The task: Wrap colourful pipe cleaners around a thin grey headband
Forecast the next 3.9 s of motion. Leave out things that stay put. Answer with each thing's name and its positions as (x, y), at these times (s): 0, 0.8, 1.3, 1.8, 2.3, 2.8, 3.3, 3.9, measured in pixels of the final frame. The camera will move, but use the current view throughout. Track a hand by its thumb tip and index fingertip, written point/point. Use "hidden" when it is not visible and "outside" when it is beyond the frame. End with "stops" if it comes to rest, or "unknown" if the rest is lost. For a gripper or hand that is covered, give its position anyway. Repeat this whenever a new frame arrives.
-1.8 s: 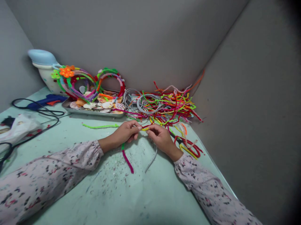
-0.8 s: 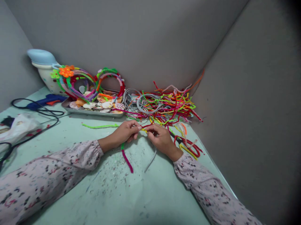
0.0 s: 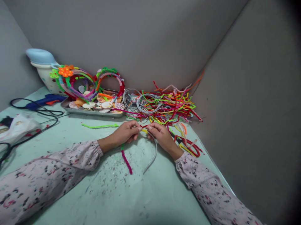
right hand: (149, 128)/(147, 130) (146, 133)/(143, 132) (146, 135)/(144, 133) (147, 134)/(145, 134) (151, 129)/(147, 126) (145, 133)/(144, 130) (148, 133)/(144, 130) (149, 130)/(148, 127)

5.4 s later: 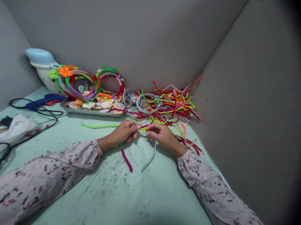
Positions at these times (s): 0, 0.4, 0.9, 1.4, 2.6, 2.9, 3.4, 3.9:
right hand: (147, 133)/(146, 131) (149, 132)/(145, 132) (149, 132)/(145, 131) (149, 133)/(144, 134) (148, 132)/(145, 133) (148, 133)/(145, 132) (149, 133)/(148, 133) (148, 126)/(145, 134)

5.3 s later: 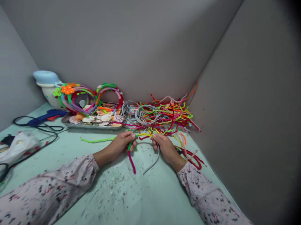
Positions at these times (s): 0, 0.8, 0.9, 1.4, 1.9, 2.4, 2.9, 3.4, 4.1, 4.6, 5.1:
thin grey headband partly wrapped in magenta and green: (144, 135) (144, 136) (144, 135) (144, 138) (140, 146) (139, 144) (139, 147) (138, 142) stops
yellow pipe cleaner: (145, 135) (145, 136) (145, 135) (144, 138) (138, 146) (139, 145) (138, 147) (139, 142) stops
left hand: (138, 136)/(135, 139) (137, 136)/(135, 140) (137, 136)/(135, 140) (138, 137)/(138, 143) (141, 143)/(139, 147) (141, 140)/(139, 145) (142, 144)/(138, 149) (140, 139)/(140, 143) stops
right hand: (152, 135)/(153, 141) (153, 135)/(153, 142) (153, 135)/(153, 142) (151, 136)/(153, 144) (143, 144)/(145, 151) (144, 143)/(145, 148) (143, 143)/(144, 143) (148, 134)/(147, 136) (154, 116)/(154, 116) (156, 112)/(156, 113) (153, 111)/(154, 111)

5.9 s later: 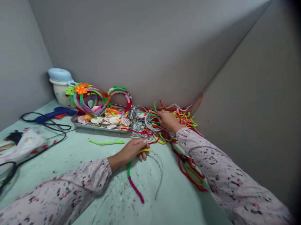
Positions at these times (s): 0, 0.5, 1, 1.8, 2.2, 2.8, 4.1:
thin grey headband partly wrapped in magenta and green: (146, 151) (146, 152) (145, 152) (147, 157) stops
yellow pipe cleaner: (145, 150) (146, 151) (146, 152) (146, 157) stops
long green pipe cleaner: (156, 112) (160, 108) (161, 116) (163, 134) (164, 131) (170, 132) (165, 133)
left hand: (147, 141)/(149, 149) (150, 145)/(149, 151) (149, 146)/(148, 152) (150, 146)/(151, 151) (149, 145)/(150, 152) (150, 145)/(150, 152) (148, 144)/(145, 151)
right hand: (158, 117)/(158, 117) (166, 102)/(163, 104) unknown

